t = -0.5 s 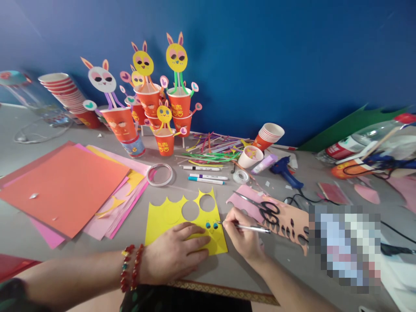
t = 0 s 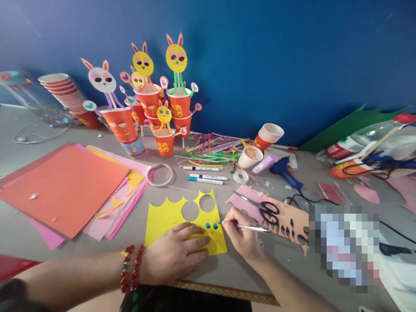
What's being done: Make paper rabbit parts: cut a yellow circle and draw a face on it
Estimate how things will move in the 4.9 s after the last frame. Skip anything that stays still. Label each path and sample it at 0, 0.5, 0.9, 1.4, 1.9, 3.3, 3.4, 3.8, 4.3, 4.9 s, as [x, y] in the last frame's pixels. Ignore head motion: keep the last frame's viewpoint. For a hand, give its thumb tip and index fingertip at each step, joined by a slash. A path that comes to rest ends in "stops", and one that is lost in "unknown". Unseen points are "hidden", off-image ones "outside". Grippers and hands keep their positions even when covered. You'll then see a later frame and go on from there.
black gel pen: [246, 227] [244, 227] [245, 227] [245, 226] [245, 227] [248, 226] [249, 226] [250, 221] [263, 214] [279, 204]
right hand: [227, 217]/[231, 230] [227, 217]/[230, 230] [227, 217]/[230, 230] [227, 217]/[230, 230] [227, 217]/[231, 230] [228, 218]/[232, 229] [228, 217]/[231, 227] [231, 211]/[231, 217] unknown

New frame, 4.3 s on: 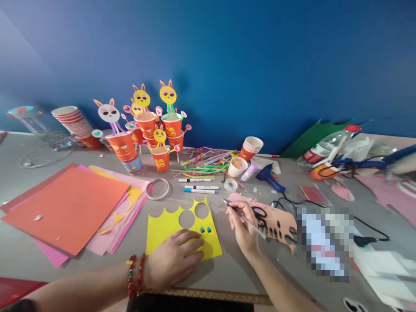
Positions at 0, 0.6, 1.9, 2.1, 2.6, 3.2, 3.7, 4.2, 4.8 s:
black gel pen: [247, 216] [259, 206] [273, 227] [267, 230] [209, 256] [267, 251] [296, 240] [279, 234] [274, 232]
left hand: [195, 266]/[204, 258] [195, 266]/[204, 259] [192, 249]/[181, 255] [191, 246]/[183, 256] [220, 305]/[226, 297] [193, 224]/[195, 224] [197, 182]/[194, 186] [224, 182]/[224, 178] [228, 182]/[228, 175]

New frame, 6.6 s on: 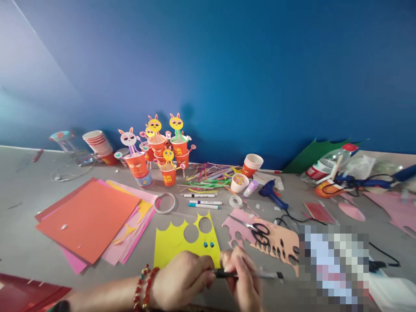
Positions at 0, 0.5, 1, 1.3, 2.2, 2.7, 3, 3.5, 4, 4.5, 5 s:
black gel pen: [246, 275] [236, 247] [217, 231] [202, 213] [200, 209] stops
white marker with blue cap: [203, 205] [203, 205] [203, 205] [203, 205] [203, 205] [203, 205] [203, 205] [203, 205] [203, 205] [203, 205] [231, 235]
left hand: [215, 274]/[208, 285] [215, 252]/[212, 256] [203, 227]/[204, 228] [189, 212]/[191, 213] [190, 210]/[190, 210] [194, 200]/[195, 203] [195, 199]/[195, 202] [195, 205]/[195, 205] [193, 203]/[194, 204] [195, 205]/[193, 201] [208, 227]/[209, 226]
right hand: [233, 254]/[228, 276] [230, 231]/[226, 247] [233, 226]/[226, 225] [245, 228]/[242, 223] [235, 236]/[233, 242] [234, 238]/[232, 244] [236, 239]/[233, 245] [234, 239]/[232, 245] [231, 239]/[231, 247] [230, 238]/[229, 246] [219, 231]/[217, 229]

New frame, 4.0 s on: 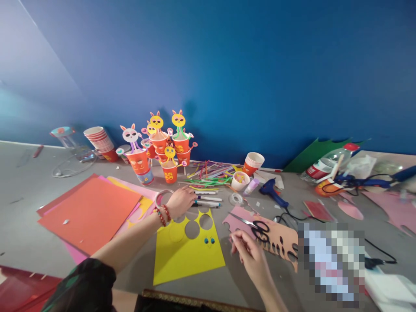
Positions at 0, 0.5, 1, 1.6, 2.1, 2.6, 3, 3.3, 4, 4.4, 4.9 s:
white marker with blue cap: [204, 203] [204, 202] [232, 232] [215, 209] [203, 202] [206, 198] [233, 237] [281, 251] [233, 250] stops
left hand: [194, 200]/[195, 202] [196, 202]/[194, 199] [210, 224]/[210, 223] [202, 210]/[202, 211] [197, 200]/[196, 201] [197, 201]/[198, 201] [212, 237]/[211, 237] [198, 246]/[191, 256] [205, 278]/[205, 273] stops
right hand: [232, 236]/[231, 244] [231, 235]/[230, 243] [221, 228]/[218, 226] [221, 225]/[221, 220] [233, 229]/[230, 227] [226, 230]/[223, 229] [218, 233]/[220, 239] [261, 244]/[267, 255] [222, 243]/[224, 254] stops

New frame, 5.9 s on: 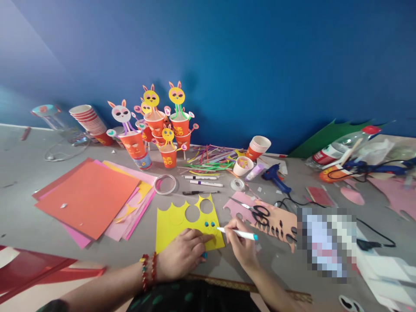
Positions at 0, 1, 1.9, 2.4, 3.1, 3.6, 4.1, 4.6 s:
white marker with blue cap: [238, 233] [225, 233] [224, 232] [223, 232] [235, 226] [241, 229] [243, 253] [231, 259]
left hand: [206, 257]/[205, 254] [206, 258]/[205, 253] [207, 257]/[206, 253] [207, 258]/[206, 253] [206, 258]/[205, 253] [206, 259]/[206, 255] [204, 247]/[209, 243] [210, 258]/[212, 254]
right hand: [227, 225]/[229, 235] [216, 227]/[219, 236] [215, 227]/[218, 235] [215, 227]/[218, 235] [224, 221]/[226, 226] [229, 223]/[230, 231] [230, 245]/[232, 254] [219, 251]/[221, 261]

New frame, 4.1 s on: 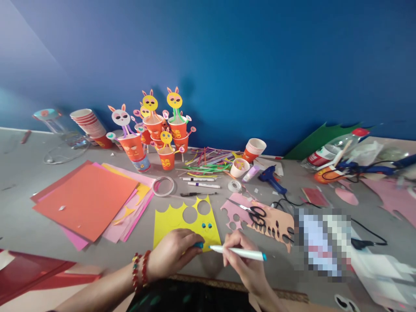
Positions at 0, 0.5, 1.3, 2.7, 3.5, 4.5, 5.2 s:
white marker with blue cap: [239, 252] [227, 258] [203, 187] [198, 186] stops
yellow paper sheet with circular cutouts: [187, 230] [187, 230] [187, 230] [187, 233] [186, 233] [172, 224] [172, 224]
black-handled scissors: [250, 211] [250, 211] [250, 211] [250, 211] [250, 211] [251, 212] [301, 227]
left hand: [201, 247]/[205, 243] [206, 257]/[208, 253] [193, 189]/[192, 191] [190, 246]/[195, 211] [191, 246]/[193, 214] [191, 231]/[199, 216] [256, 243]/[258, 225]
right hand: [226, 244]/[228, 253] [215, 251]/[218, 260] [250, 213]/[247, 212] [216, 229]/[212, 214] [214, 233]/[205, 216] [263, 219]/[255, 211] [307, 231]/[305, 223]

